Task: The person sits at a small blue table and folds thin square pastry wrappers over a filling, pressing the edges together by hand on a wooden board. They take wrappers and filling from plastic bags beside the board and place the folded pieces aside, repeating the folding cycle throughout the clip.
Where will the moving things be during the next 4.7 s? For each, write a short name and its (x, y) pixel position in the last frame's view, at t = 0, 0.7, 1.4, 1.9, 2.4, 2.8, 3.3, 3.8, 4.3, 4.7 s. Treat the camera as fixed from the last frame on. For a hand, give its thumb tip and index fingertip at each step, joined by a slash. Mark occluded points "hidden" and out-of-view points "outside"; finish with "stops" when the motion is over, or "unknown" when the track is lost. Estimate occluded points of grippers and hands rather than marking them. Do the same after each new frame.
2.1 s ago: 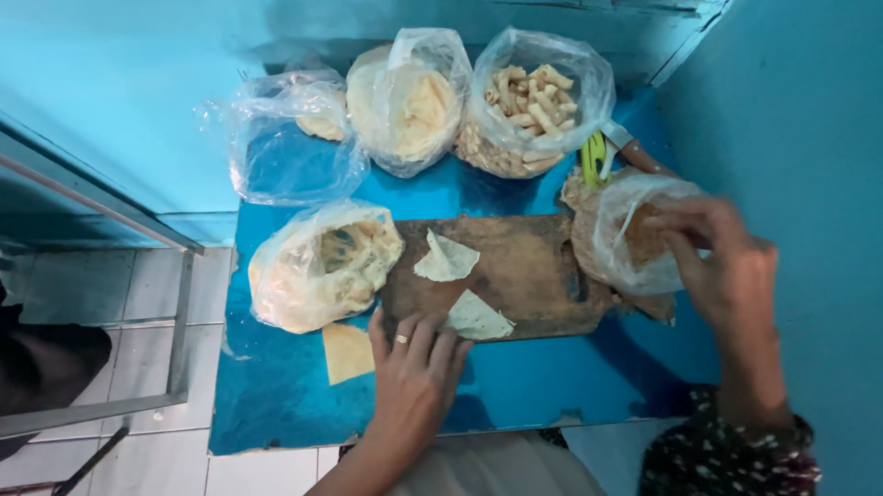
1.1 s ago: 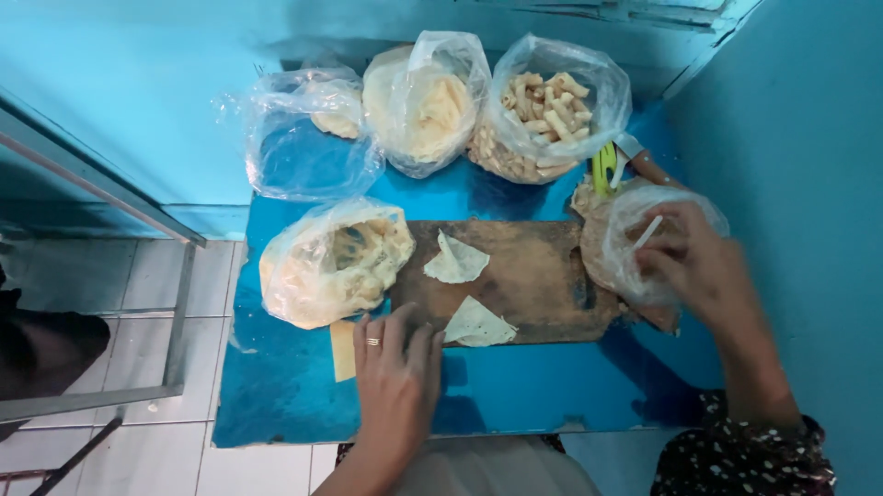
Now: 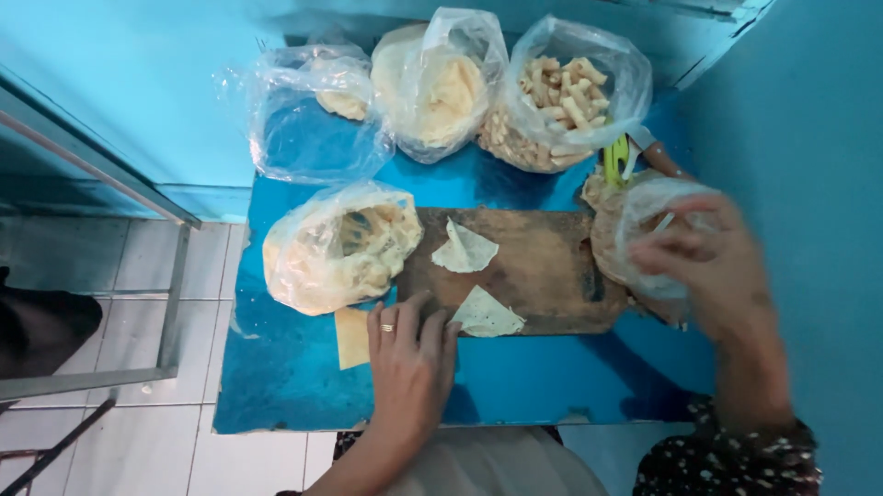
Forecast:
thin pale pastry wrapper: (486, 314) (479, 305) (496, 314) (495, 307) (487, 306) (489, 301) (482, 296) stops
left hand: (455, 325)/(443, 311) (457, 326)/(447, 315) (478, 330)/(475, 312) (485, 337)/(492, 297) (474, 343)/(472, 322) (468, 339)/(466, 317) (479, 316)/(470, 308) (473, 318)/(472, 303) (480, 311)/(475, 301) (472, 321)/(480, 300)
right hand: (643, 252)/(676, 211) (501, 345)/(488, 315) (525, 334)/(526, 297) (522, 322)/(527, 285) (511, 325)/(517, 285) (495, 351)/(493, 316) (496, 310)/(493, 276) (500, 328)/(502, 304) (501, 307)/(507, 278) (503, 310)/(508, 296)

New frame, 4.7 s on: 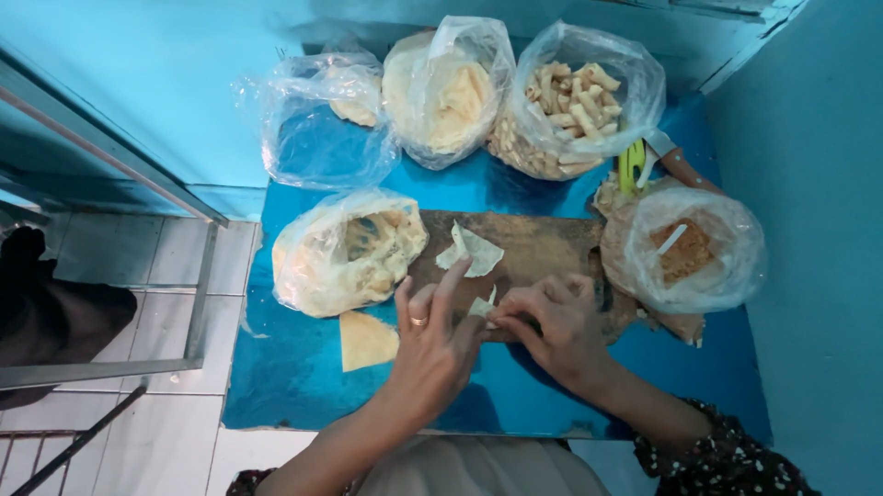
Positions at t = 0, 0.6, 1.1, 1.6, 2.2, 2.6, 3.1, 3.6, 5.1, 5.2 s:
thin pale pastry wrapper: (483, 309) (481, 307) (481, 306) (472, 303) (489, 305) (594, 149) hidden hidden hidden hidden
thin pale pastry wrapper: (472, 251) (472, 251) (472, 251) (472, 251) (472, 251) (472, 251) (472, 251) (472, 251) (452, 256) (438, 258)
yellowish triangular stack of pastry wrappers: (367, 340) (367, 340) (367, 340) (367, 340) (367, 340) (364, 343) (398, 378) (450, 325) (449, 337) (463, 291)
left hand: (469, 334)/(477, 313) (474, 328)/(476, 318) (467, 323)/(474, 309) (416, 303)/(419, 270) (330, 363)/(315, 341) (356, 360)/(331, 350) (391, 395)/(360, 364) (395, 372)/(387, 352) (424, 261)/(421, 252) (410, 266)/(410, 261)
right hand: (501, 323)/(506, 310) (493, 318)/(502, 299) (497, 315)/(499, 298) (483, 290)/(482, 278) (500, 312)/(498, 259) (590, 164)/(655, 106) (403, 391)/(384, 318) (505, 303)/(495, 273) (469, 326)/(466, 306) (481, 287)/(478, 268)

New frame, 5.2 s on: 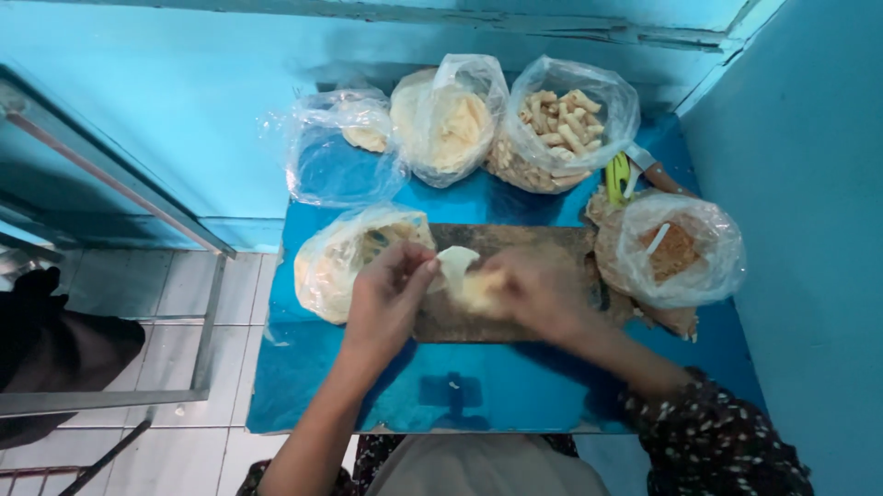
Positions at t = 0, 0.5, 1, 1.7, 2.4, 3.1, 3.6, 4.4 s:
thin pale pastry wrapper: (454, 263) (434, 308) (443, 303) (494, 269) (485, 292) (473, 305) (473, 298) (467, 297)
yellowish triangular stack of pastry wrappers: (479, 291) (513, 248) (468, 364) stops
left hand: (431, 267)/(430, 263) (411, 288)/(418, 283) (423, 289)/(426, 283) (459, 300)/(475, 270) (463, 338)/(465, 302) (445, 350)/(446, 321) (450, 349)/(451, 318) (448, 349)/(452, 317)
right hand: (495, 287)/(491, 270) (525, 253)/(526, 233) (486, 330)/(481, 292) (523, 269)/(522, 263) (501, 254)/(460, 226) (441, 263)/(423, 274) (498, 291)/(471, 273) (476, 293)/(448, 270)

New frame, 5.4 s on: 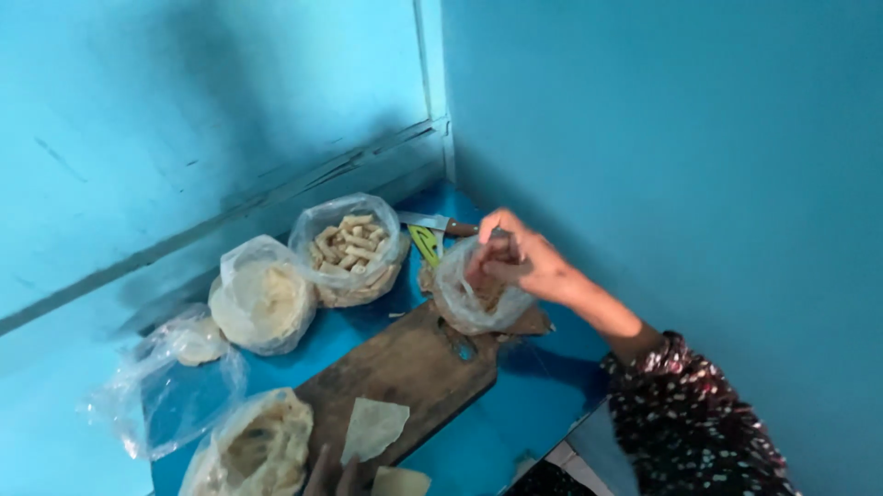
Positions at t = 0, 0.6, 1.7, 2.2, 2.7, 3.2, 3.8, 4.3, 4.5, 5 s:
thin pale pastry wrapper: (374, 427) (374, 427) (374, 427) (374, 427) (386, 424) (397, 419) (399, 413) (391, 421) stops
left hand: (350, 459)/(348, 444) (352, 476)/(344, 463) (363, 476)/(348, 459) (358, 468)/(347, 461) (369, 454)/(361, 449) (380, 453)/(376, 422) (401, 443)/(386, 439) (375, 456)/(362, 456) (372, 462)/(359, 460) (364, 468)/(347, 458)
right hand: (480, 270)/(480, 245) (490, 311)/(475, 281) (376, 441)/(361, 420) (397, 434)/(365, 412) (413, 414)/(383, 378) (414, 407)/(390, 369) (470, 306)/(467, 273) (503, 283)/(480, 257) (500, 293)/(476, 262) (454, 317)/(442, 265)

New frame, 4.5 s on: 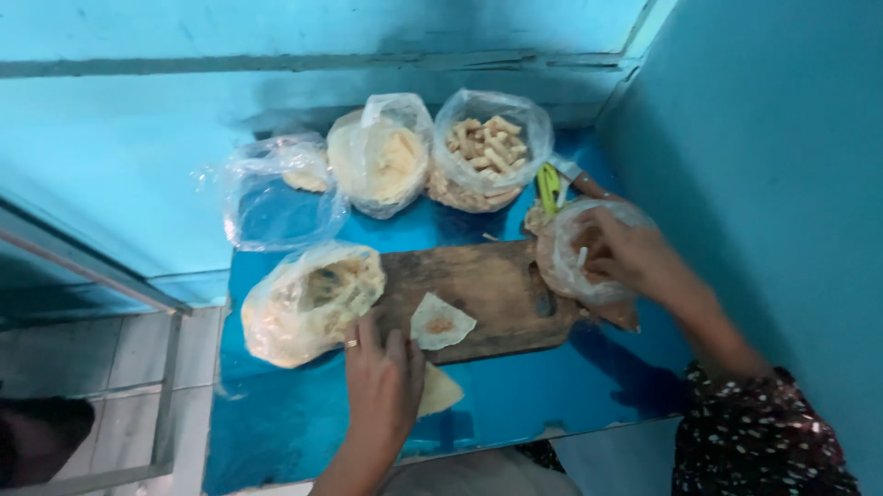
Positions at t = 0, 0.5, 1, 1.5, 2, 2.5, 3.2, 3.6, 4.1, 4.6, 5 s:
thin pale pastry wrapper: (440, 322) (440, 322) (440, 322) (440, 322) (440, 321) (444, 321) (435, 315) (439, 319) (439, 305) (432, 300) (430, 297)
left hand: (414, 345)/(404, 337) (406, 346)/(395, 331) (404, 349)/(393, 339) (406, 346)/(396, 343) (426, 344)/(420, 336) (421, 344)/(416, 329) (419, 343)/(415, 332) (413, 355)/(413, 338) (424, 318)/(417, 300) (422, 312)/(419, 299) (418, 314)/(416, 305)
right hand: (590, 265)/(584, 224) (549, 264)/(562, 210) (418, 356)/(399, 325) (431, 329)/(420, 303) (466, 332)/(461, 296) (468, 323)/(467, 279) (441, 329)/(436, 287) (449, 349)/(435, 304) (445, 319)/(447, 295) (446, 309)/(446, 286) (442, 307)/(441, 288)

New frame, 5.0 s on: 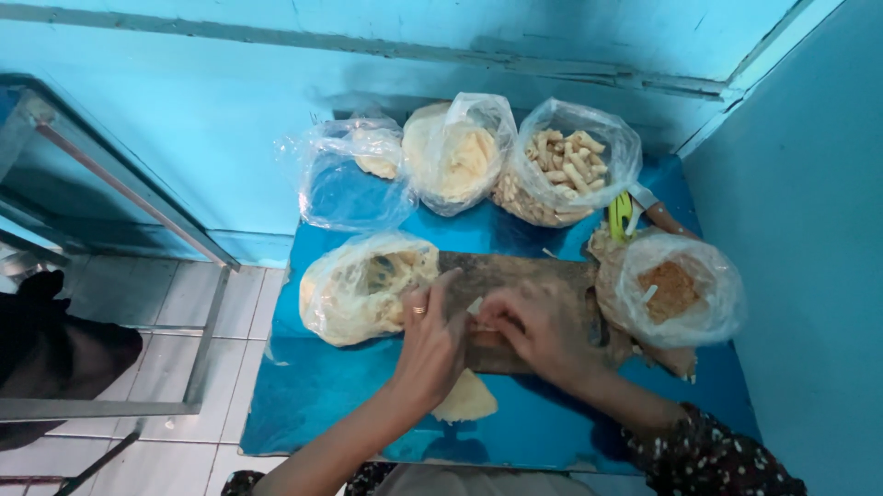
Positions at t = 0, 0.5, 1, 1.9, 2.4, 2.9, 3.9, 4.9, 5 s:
yellowish triangular stack of pastry wrappers: (466, 400) (466, 400) (466, 400) (466, 400) (466, 400) (466, 400) (497, 312) (495, 330) (487, 340)
thin pale pastry wrapper: hidden hidden hidden hidden hidden hidden hidden (519, 322) (522, 305)
left hand: (466, 326)/(465, 318) (464, 322)/(464, 308) (465, 317)/(468, 290) (433, 299)/(453, 269) (463, 383)/(472, 350) (455, 390)/(462, 371) (480, 349)/(476, 313) (498, 350)/(464, 295) (488, 356)/(452, 300)
right hand: (491, 323)/(493, 304) (485, 321)/(486, 296) (481, 313)/(488, 287) (483, 316)/(463, 278) (566, 229)/(615, 159) (561, 288)/(582, 215) (513, 328)/(510, 266) (525, 311)/(515, 279) (531, 282)/(523, 258)

